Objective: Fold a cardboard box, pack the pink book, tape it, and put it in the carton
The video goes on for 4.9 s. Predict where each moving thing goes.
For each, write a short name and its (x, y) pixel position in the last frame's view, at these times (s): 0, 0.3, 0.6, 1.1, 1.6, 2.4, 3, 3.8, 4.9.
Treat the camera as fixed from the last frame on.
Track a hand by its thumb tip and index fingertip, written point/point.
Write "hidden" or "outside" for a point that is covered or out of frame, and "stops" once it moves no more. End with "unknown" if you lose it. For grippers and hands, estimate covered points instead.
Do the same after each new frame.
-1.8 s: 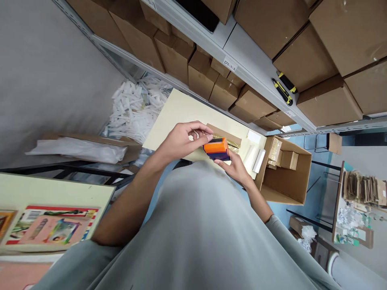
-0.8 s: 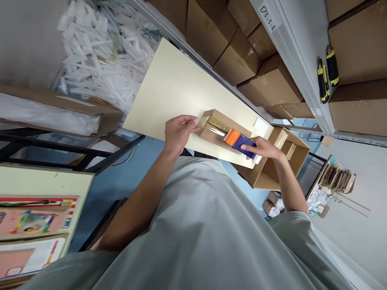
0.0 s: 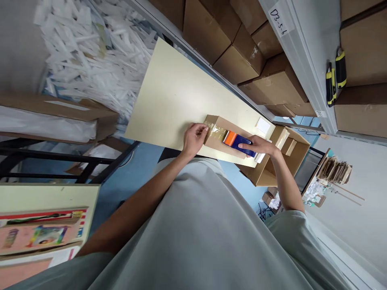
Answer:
blue and orange tape dispenser: (239, 144) (239, 146) (239, 148) (256, 155) (266, 157) (247, 150) (273, 133) (322, 14) hidden
small cardboard box with white label: (226, 136) (229, 139) (226, 139) (227, 141) (229, 140) (226, 139) (240, 145) (240, 145) (233, 140)
left hand: (208, 127)/(205, 126) (224, 147)/(216, 120) (226, 149)/(220, 124) (230, 147)/(220, 124) (235, 154)/(220, 123) (226, 154)/(215, 121) (262, 148)/(277, 129) (280, 97)/(280, 100) (219, 132)/(211, 125)
right hand: (237, 149)/(245, 152) (236, 150)/(246, 155) (236, 152)/(241, 154) (256, 162)/(256, 160) (266, 162)/(267, 163) (249, 154)/(249, 157) (275, 138)/(273, 141) (330, 41)/(338, 18) (247, 145)/(247, 140)

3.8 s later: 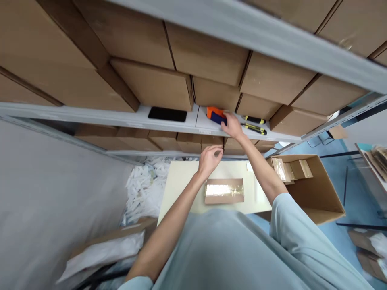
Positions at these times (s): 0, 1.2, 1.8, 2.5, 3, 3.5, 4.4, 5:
blue and orange tape dispenser: (217, 116) hidden (219, 115) (219, 115) (219, 115) (217, 120) (241, 198) (247, 213)
small cardboard box with white label: (224, 191) (227, 190) (223, 176) (211, 183) stops
left hand: (220, 152)/(223, 152) (213, 189)/(209, 187) (205, 184)/(204, 179) (186, 189)/(190, 185) (204, 143)/(209, 139) (215, 163)/(217, 159) (241, 214)/(237, 207) (240, 216)/(237, 214)
right hand: (223, 121)/(222, 113) (241, 187)/(244, 182) (240, 183)/(239, 181) (230, 201)/(228, 202) (222, 124)/(223, 121) (219, 132)/(220, 126) (241, 211)/(236, 208) (251, 224)/(247, 216)

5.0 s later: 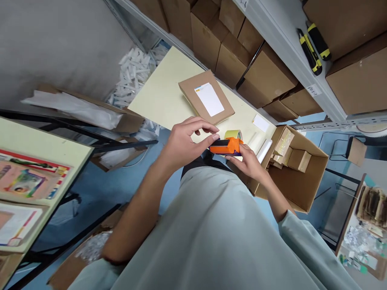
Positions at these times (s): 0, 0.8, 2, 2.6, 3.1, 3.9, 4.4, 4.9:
blue and orange tape dispenser: (227, 146) (235, 151) (229, 148) (221, 145) (237, 132) (226, 138) (214, 145) (214, 146)
small cardboard box with white label: (206, 98) (206, 98) (203, 96) (209, 102) (213, 106) (211, 106) (202, 113) (199, 114)
left hand: (218, 134)/(216, 133) (191, 137)/(191, 137) (213, 116)/(194, 110) (206, 116)/(194, 102) (203, 119)/(197, 104) (231, 106)/(226, 100) (216, 126)/(217, 121) (213, 136)/(210, 135)
right hand: (225, 157)/(224, 150) (234, 158)/(238, 158) (226, 154)/(231, 153) (221, 152)/(224, 147) (239, 136)/(238, 134) (229, 145)/(226, 141) (220, 151)/(216, 146) unknown

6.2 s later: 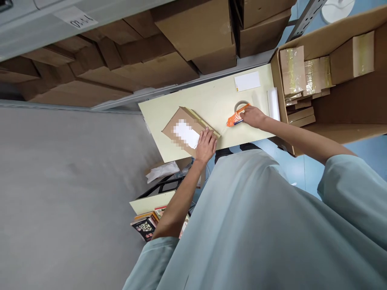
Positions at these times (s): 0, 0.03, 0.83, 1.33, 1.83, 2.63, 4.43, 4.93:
blue and orange tape dispenser: (239, 115) (236, 115) (227, 136) (226, 136) (219, 138) (133, 6) hidden outside
small cardboard box with white label: (190, 133) (191, 133) (190, 138) (190, 139) (186, 138) (145, 141) (178, 128) (183, 131)
left hand: (216, 141)/(218, 138) (217, 143)/(218, 140) (204, 122)/(201, 113) (203, 124)/(202, 114) (198, 118)/(197, 108) (137, 73)/(130, 42) (184, 135)/(174, 127) (179, 112)/(164, 104)
right hand: (246, 118)/(243, 116) (244, 118)/(241, 117) (235, 136)/(231, 135) (232, 138)/(229, 135) (224, 145)/(223, 144) (125, 30)/(145, 18) (187, 134)/(202, 130) (217, 125)/(213, 131)

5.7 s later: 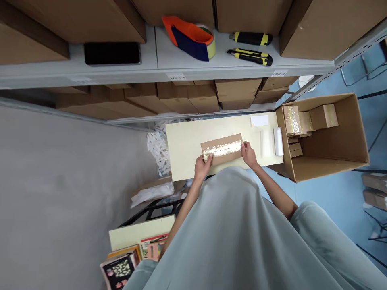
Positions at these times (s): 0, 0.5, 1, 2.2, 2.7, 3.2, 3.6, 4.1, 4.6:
small cardboard box with white label: (223, 150) (222, 152) (218, 149) (211, 149) (212, 147) (235, 142) (351, 129) (341, 131) (328, 115)
left hand: (212, 153)/(210, 156) (214, 153)/(210, 152) (205, 148)/(207, 148) unknown
right hand: (241, 144)/(241, 144) (237, 146)/(241, 143) (237, 142)/(238, 149) (237, 133)/(234, 137) (234, 144)/(237, 144) (246, 143)/(246, 144) (326, 145)/(317, 145) (327, 145)/(319, 147) (312, 125)/(315, 126)

